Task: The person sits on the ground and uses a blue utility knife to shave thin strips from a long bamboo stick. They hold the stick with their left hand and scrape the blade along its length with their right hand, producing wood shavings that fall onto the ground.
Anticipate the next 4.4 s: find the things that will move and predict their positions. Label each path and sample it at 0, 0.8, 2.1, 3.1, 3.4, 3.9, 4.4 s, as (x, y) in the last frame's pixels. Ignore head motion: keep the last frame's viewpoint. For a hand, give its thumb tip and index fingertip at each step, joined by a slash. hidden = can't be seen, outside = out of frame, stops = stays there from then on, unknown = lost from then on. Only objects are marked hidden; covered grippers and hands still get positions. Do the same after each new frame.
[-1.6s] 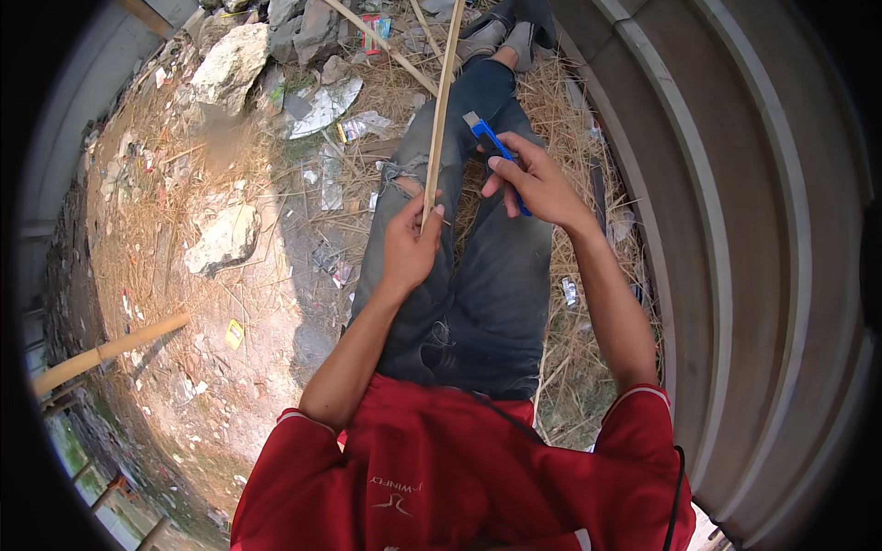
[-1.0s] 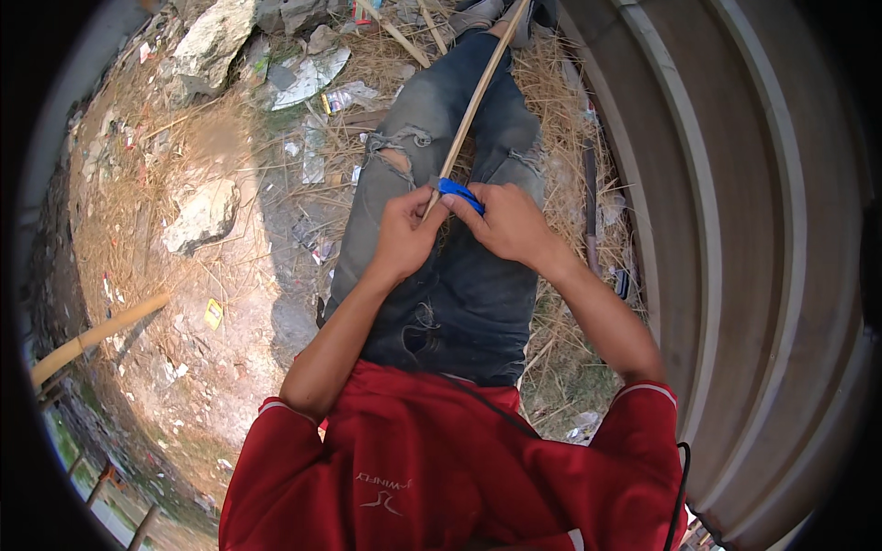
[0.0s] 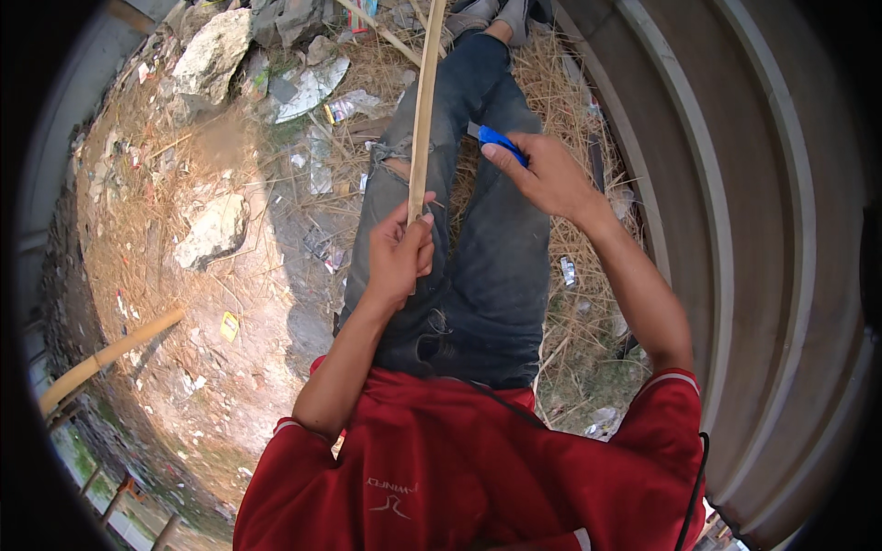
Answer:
long bamboo stick: (423, 117) (463, 132) (504, 107) (553, 114) (557, 121) (536, 114) (460, 105)
blue utility knife: (502, 143) (500, 91) outside outside outside (669, 3) (666, 44)
left hand: (430, 219)/(435, 196) (429, 275)/(425, 246) (410, 310)/(416, 276) (412, 315)/(423, 285) (412, 315)/(425, 284) (402, 317)/(418, 286) (411, 282)/(428, 256)
right hand: (487, 152)/(512, 169) (483, 90)/(510, 119) outside (661, 9)/outside outside unknown

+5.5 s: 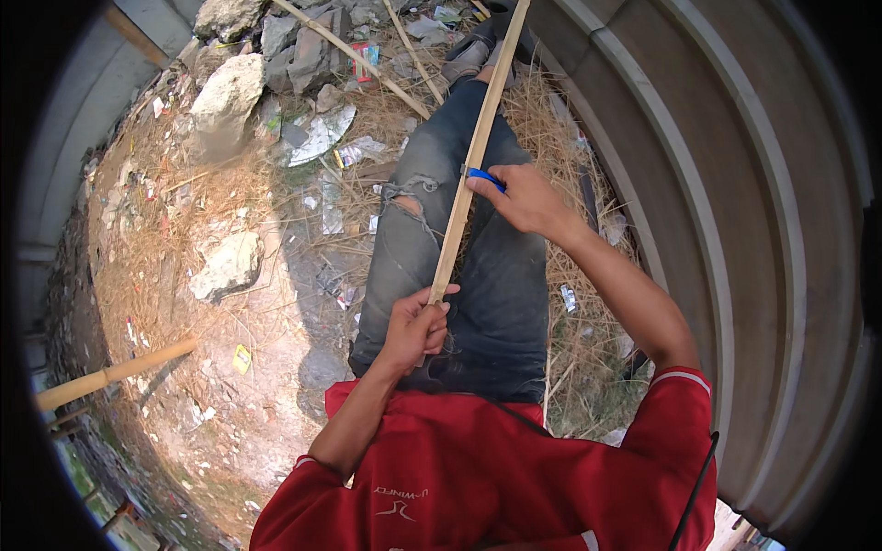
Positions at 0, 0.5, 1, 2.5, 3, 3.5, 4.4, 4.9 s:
long bamboo stick: (477, 149) (471, 157) (505, 180) (478, 131) (489, 137) (498, 155) (479, 127) (352, 98)
blue utility knife: (487, 179) (480, 173) (576, 81) (463, 242) (467, 252) (545, 106) (631, 67) (607, 86)
left hand: (445, 305)/(457, 289) (435, 309)/(444, 287) (428, 355)/(439, 327) (445, 268)/(443, 250) (446, 283)/(445, 266) (430, 315)/(425, 293) (405, 295)/(407, 270) (364, 228)/(371, 206)
right hand: (472, 184)/(493, 196) (462, 185)/(484, 188) (561, 74)/(572, 88) (455, 246)/(484, 247) (459, 251)/(485, 255) (535, 101)/(554, 125) (617, 64)/(629, 92) (592, 89)/(600, 115)

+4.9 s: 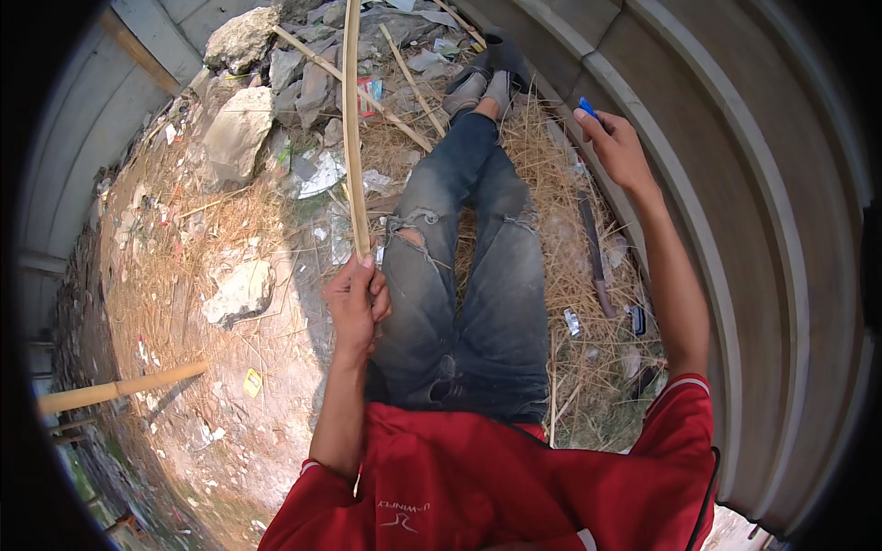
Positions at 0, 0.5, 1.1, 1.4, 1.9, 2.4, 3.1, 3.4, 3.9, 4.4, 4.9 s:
long bamboo stick: (353, 138) (455, 151) (478, 155) (471, 159) (525, 166) (537, 193) (401, 128) (414, 135) (473, 152) (486, 157) (473, 155)
blue utility knife: (590, 112) (451, 242) (483, 190) (461, 238) (584, 81) (646, 80) (611, 132) (620, 166) (607, 185) (597, 193) (592, 187)
left hand: (367, 260)/(374, 239) (423, 268)/(443, 266) (435, 314)/(452, 303) (428, 302)/(443, 288) (420, 352)/(435, 338) (377, 387)/(393, 374) (386, 309)/(391, 287) (390, 310)/(395, 291) (415, 321)/(414, 297) (424, 324)/(425, 300) (421, 319)/(424, 296)
right hand: (575, 116)/(586, 140) (442, 250)/(472, 254) (468, 197)/(496, 209) (452, 242)/(480, 239) (573, 78)/(587, 102) (656, 79)/(660, 96) (602, 148)/(629, 143) (604, 175)/(631, 169) (587, 190)/(623, 192) (578, 200)/(614, 208) (583, 203)/(601, 193)

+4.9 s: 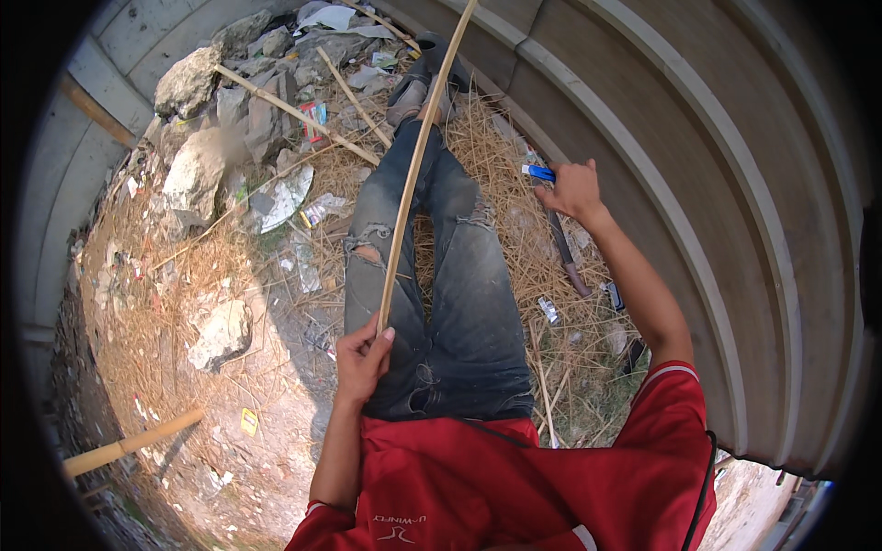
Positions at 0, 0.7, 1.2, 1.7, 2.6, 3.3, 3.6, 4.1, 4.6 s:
long bamboo stick: (415, 163) (408, 142) (386, 147) (389, 150) (404, 179) (397, 190) (391, 185) (411, 188) (409, 190)
blue utility knife: (543, 174) (466, 240) (494, 234) (521, 174) (437, 231) (407, 292) (402, 277) (437, 237) (416, 250)
left hand: (390, 333)/(390, 310) (455, 251)/(429, 235) (449, 255)/(422, 238) (416, 254)/(414, 259) (411, 327)/(419, 310) (397, 297)/(396, 286) (390, 292)/(392, 280) (402, 310)/(402, 290) (397, 307)/(398, 292)
right hand: (536, 190)/(554, 177) (469, 255)/(482, 242) (475, 248)/(491, 242) (505, 179)/(519, 189) (424, 238)/(460, 248) (396, 300)/(427, 305) (391, 286)/(424, 284) (424, 242)/(454, 254) (404, 259)/(434, 266)

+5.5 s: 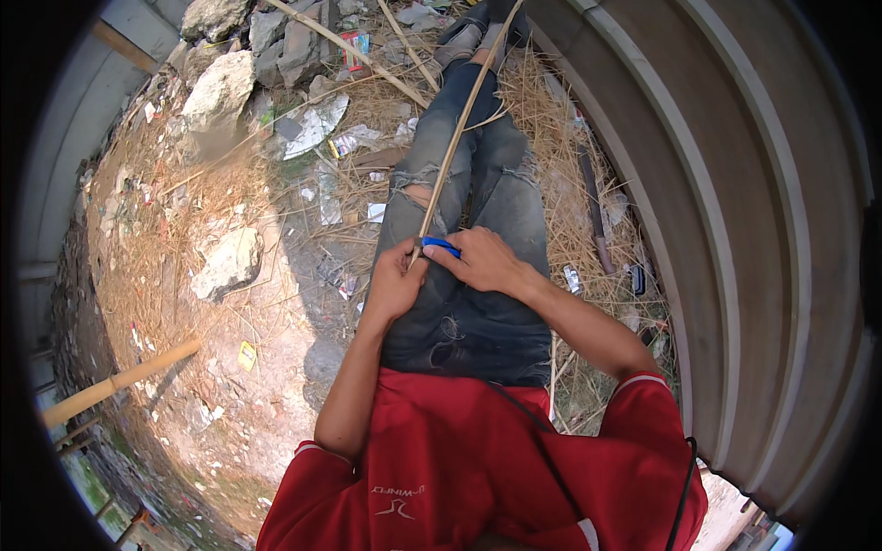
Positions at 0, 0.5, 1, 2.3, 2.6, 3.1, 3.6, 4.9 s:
long bamboo stick: (456, 135) (448, 123) (440, 130) (439, 150) (438, 154) (441, 151) (452, 139) (437, 139)
blue utility knife: (441, 247) (437, 193) (501, 188) (477, 283) (444, 357) (439, 291) (429, 248) (446, 191)
right hand: (430, 246)/(454, 254) (424, 198)/(451, 204) (483, 212)/(508, 221) (463, 308)/(473, 298) (454, 375)/(460, 357) (441, 301)/(449, 288) (425, 255)/(449, 256) (451, 176)/(473, 194)

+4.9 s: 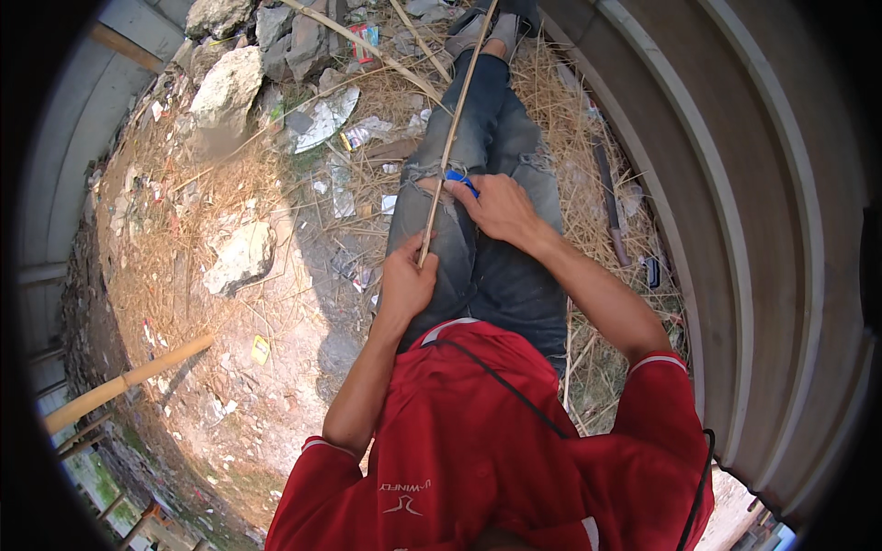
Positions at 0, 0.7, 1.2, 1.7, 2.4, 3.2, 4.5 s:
long bamboo stick: (452, 131) (461, 134) (434, 118) (512, 142) (485, 131) (486, 125) (517, 130)
blue utility knife: (462, 183) (451, 248) (442, 175) (571, 59) (720, 436) (711, 456) (571, 78)
left hand: (430, 259)/(433, 236) (433, 265)/(440, 245) (418, 249)/(425, 232) (441, 299)/(448, 270) (445, 272)/(453, 244) (443, 270)/(451, 242) (422, 312)/(434, 280)
right hand: (467, 168)/(489, 186) (443, 251)/(471, 253) (427, 188)/(459, 199) (555, 53)/(567, 86) (729, 500)/(733, 449) (743, 513)/(725, 465) (558, 78)/(573, 95)

